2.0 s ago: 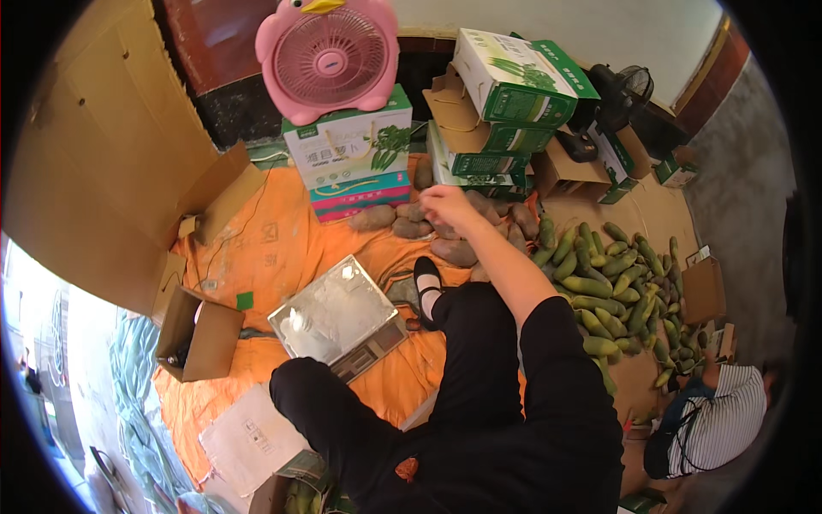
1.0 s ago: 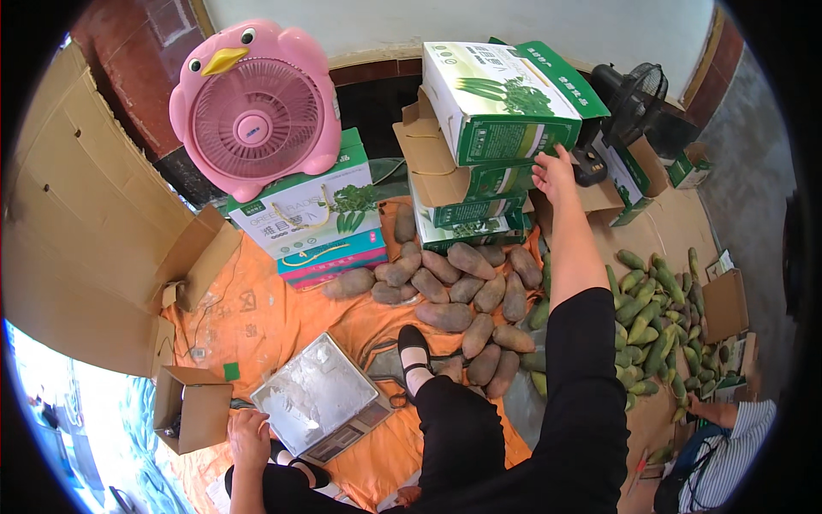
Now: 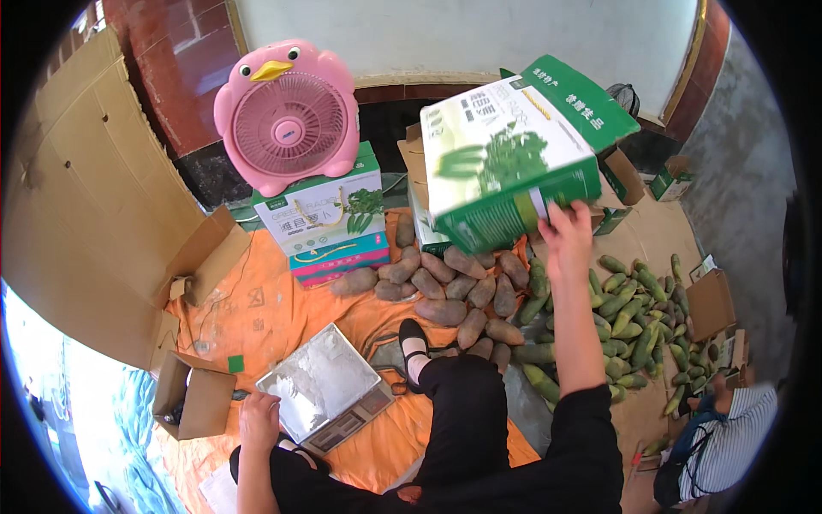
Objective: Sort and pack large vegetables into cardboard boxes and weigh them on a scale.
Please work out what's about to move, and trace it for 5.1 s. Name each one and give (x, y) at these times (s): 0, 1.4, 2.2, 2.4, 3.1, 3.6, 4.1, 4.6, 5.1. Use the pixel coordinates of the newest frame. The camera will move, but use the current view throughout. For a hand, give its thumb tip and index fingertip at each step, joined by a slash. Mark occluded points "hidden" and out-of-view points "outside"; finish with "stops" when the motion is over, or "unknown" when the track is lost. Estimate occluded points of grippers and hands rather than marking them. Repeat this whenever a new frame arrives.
green and white cardboard gift box: (516, 157) (269, 387) (285, 388) (285, 388) (281, 390) (284, 382) (279, 379) (276, 379) (273, 382)
left hand: (276, 407)/(277, 403) (211, 427)/(207, 417) (360, 456)/(353, 441) (301, 441)/(296, 425) (291, 460)/(279, 437) (288, 472)/(266, 433) (236, 458)/(234, 445) (239, 459)/(239, 449) (236, 463)/(237, 451)
right hand: (554, 207)/(566, 197) (351, 468)/(345, 449) (374, 493)/(367, 480) (373, 468)/(371, 450) (352, 399)/(358, 368) (364, 395)/(359, 368) (512, 365)/(514, 358) (492, 453)/(503, 445) (512, 478)/(521, 484)

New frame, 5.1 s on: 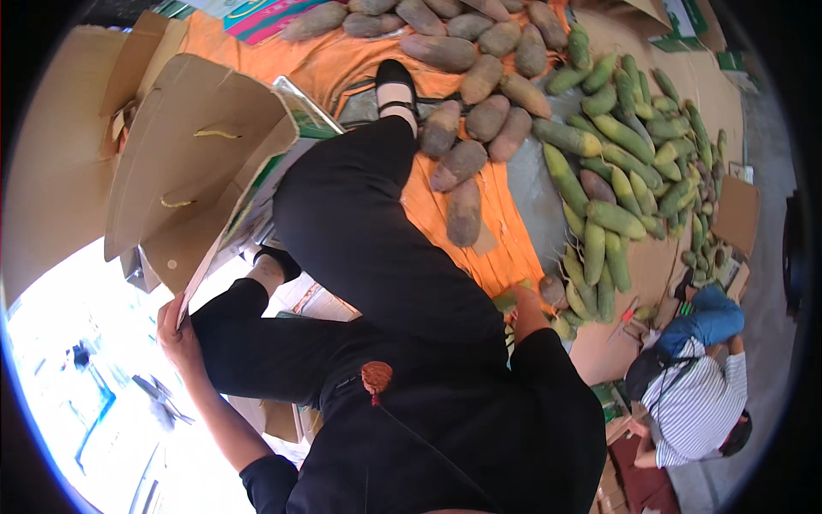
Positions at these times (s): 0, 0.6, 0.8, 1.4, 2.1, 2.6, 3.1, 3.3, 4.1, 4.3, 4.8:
green and white cardboard gift box: (205, 180) (215, 180) (212, 181) (204, 191) (215, 184) (216, 171) (213, 178) (214, 182) (200, 201) (197, 204) (205, 195)
green radish: (510, 298) (507, 270) (511, 239) (180, 74) (290, 175) stops
green radish: (615, 220) (615, 220) (615, 220) (615, 220) (615, 220) (615, 220) (624, 224) (624, 224) (495, 19) (270, 40) (269, 141)
right hand: (508, 282)/(516, 291) (495, 282)/(513, 275) (505, 240)/(520, 224) (187, 122)/(154, 50) (206, 142)/(198, 121) (543, 179)/(544, 160) (600, 209)/(599, 199) (599, 205)/(597, 195) (549, 31)/outside (243, 62)/outside (236, 134)/(237, 101)

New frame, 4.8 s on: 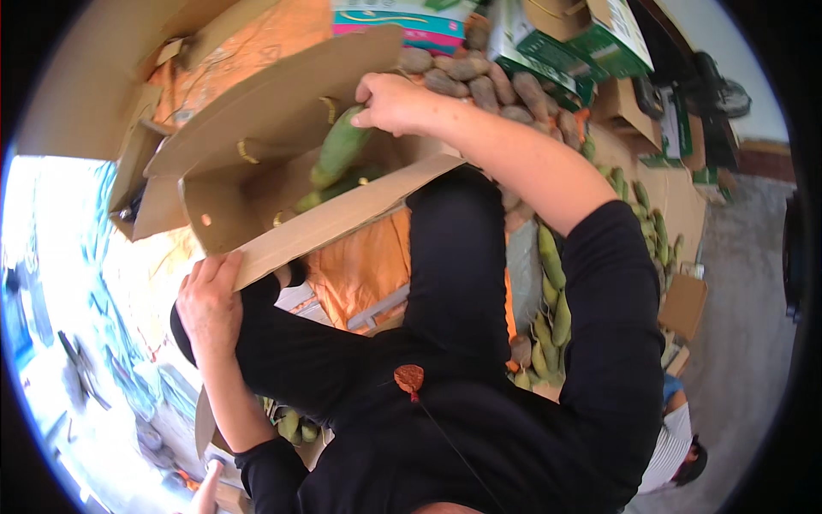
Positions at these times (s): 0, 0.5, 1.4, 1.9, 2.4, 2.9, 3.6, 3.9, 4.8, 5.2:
green radish: (551, 254) (551, 254) (538, 246) (515, 261) (533, 209) (380, 81) (314, 177) stops
green radish with a pale tip: (557, 223) (557, 223) (557, 223) (557, 223) (557, 223) (557, 223) (557, 223) (557, 223) (548, 236) (541, 246)
left hand: (225, 283)/(235, 255) (217, 282)/(227, 252) (201, 297)/(210, 261) (216, 290)/(222, 260) (223, 286)/(232, 257) (226, 280)/(233, 257) (218, 286)/(226, 256) (215, 286)/(224, 253) (211, 298)/(218, 261) (219, 299)/(226, 260)
right hand: (356, 123)/(362, 96) (539, 162)/(541, 157) (531, 259)/(551, 244) (509, 273)/(522, 253) (526, 214)/(538, 193) (386, 126)/(370, 53) (451, 89)/(441, 67) (537, 189)/(541, 179) (544, 230)/(545, 219) (533, 242)/(534, 231)

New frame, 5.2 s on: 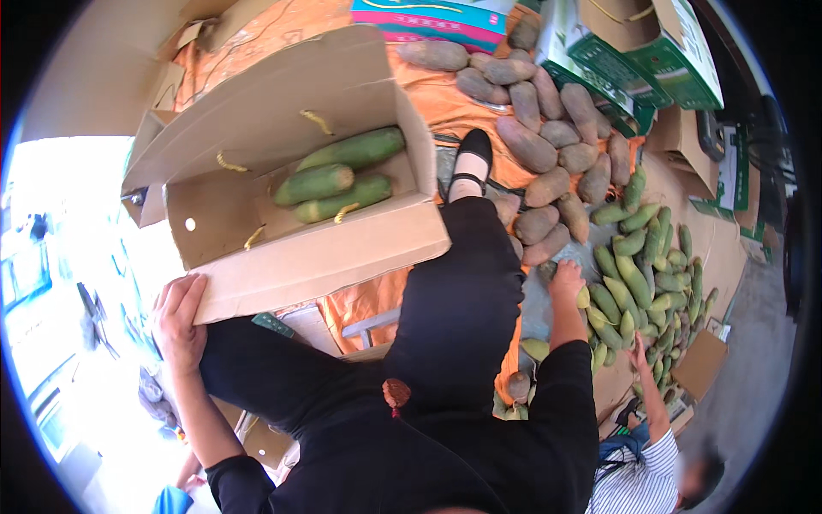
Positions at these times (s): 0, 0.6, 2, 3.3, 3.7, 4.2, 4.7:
green and white cardboard gift box: (293, 177) (279, 184) (286, 161) (269, 139) (262, 139) (263, 149) (271, 155)
green radish with a pale tip: (565, 283) (590, 205) (259, 171) stops
pale green radish with a long root: hidden hidden hidden (443, 399) (442, 385) (445, 382) (468, 382)
left hand: (192, 313)/(198, 280) (197, 305)/(201, 281) (190, 287)/(198, 265) (187, 267)/(186, 254) (180, 271)/(184, 258) (183, 272)/(188, 256) (189, 274)/(194, 256)
right hand: (558, 277)/(562, 265) (587, 220)/(608, 187) (530, 272)/(535, 263) (445, 418)/(457, 406) (451, 393)/(452, 389) (454, 388)/(462, 379) (482, 380)/(494, 377)

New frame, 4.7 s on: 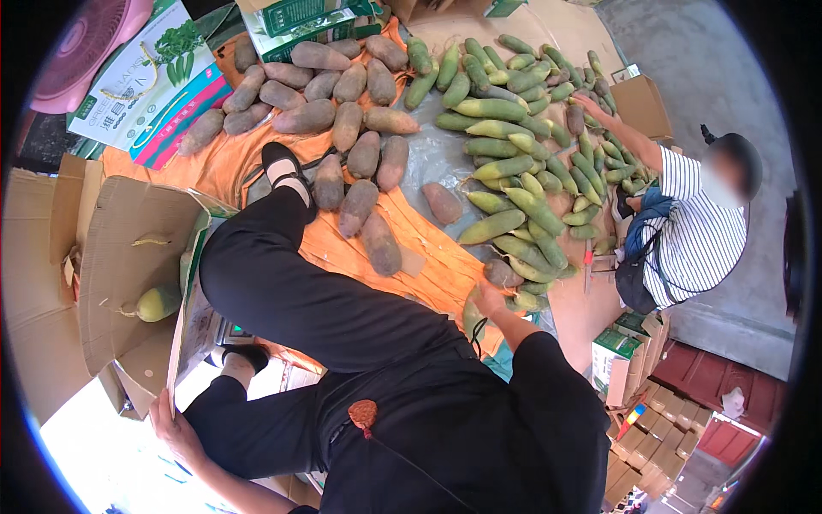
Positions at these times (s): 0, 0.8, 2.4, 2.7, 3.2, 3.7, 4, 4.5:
pale green radish with a long root: (475, 312) (237, 99) hidden hidden (198, 307) stops
long green radish: (492, 227) (492, 227) (492, 227) (488, 231) (491, 244) (414, 154) (211, 178) (182, 292)
right hand: (469, 300)/(477, 288) (214, 89)/(198, 46) (500, 250)/(500, 244) (504, 225)/(498, 213) (503, 258)/(506, 240) (433, 193)/(426, 161) (225, 216)/(185, 166) (203, 204)/(191, 177)

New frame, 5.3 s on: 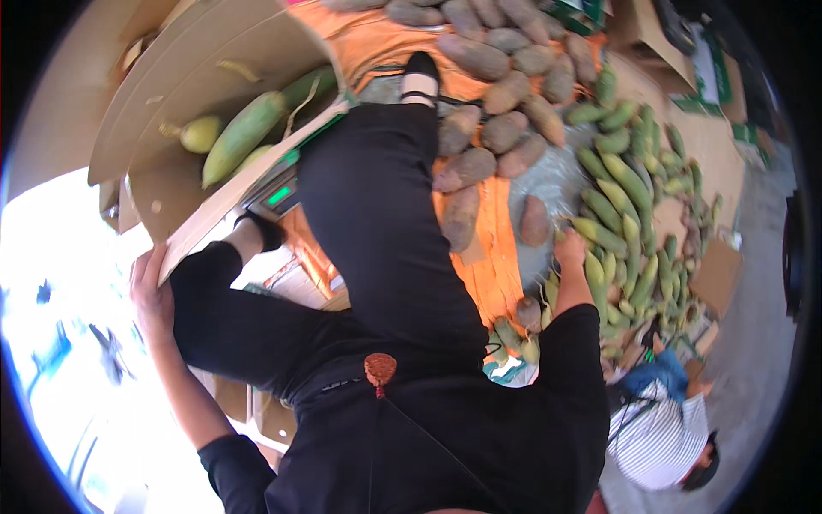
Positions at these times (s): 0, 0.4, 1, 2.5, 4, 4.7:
green and white cardboard gift box: (225, 122) (230, 139) (225, 141) (196, 151) (241, 102) (183, 127)
tapered green radish: (563, 242) (562, 244) (569, 252) (546, 147) hidden hidden
left hand: (157, 273)/(159, 245) (160, 279)/(160, 248) (167, 268)/(165, 243) (175, 269)/(162, 245) (173, 220)/(149, 167) (149, 235)/(135, 195)
right hand: (560, 242)/(565, 232) (551, 237)/(556, 230) (559, 247)/(561, 246) (596, 135)/(588, 132) (381, 32)/(372, 27) (299, 5)/(297, 12)

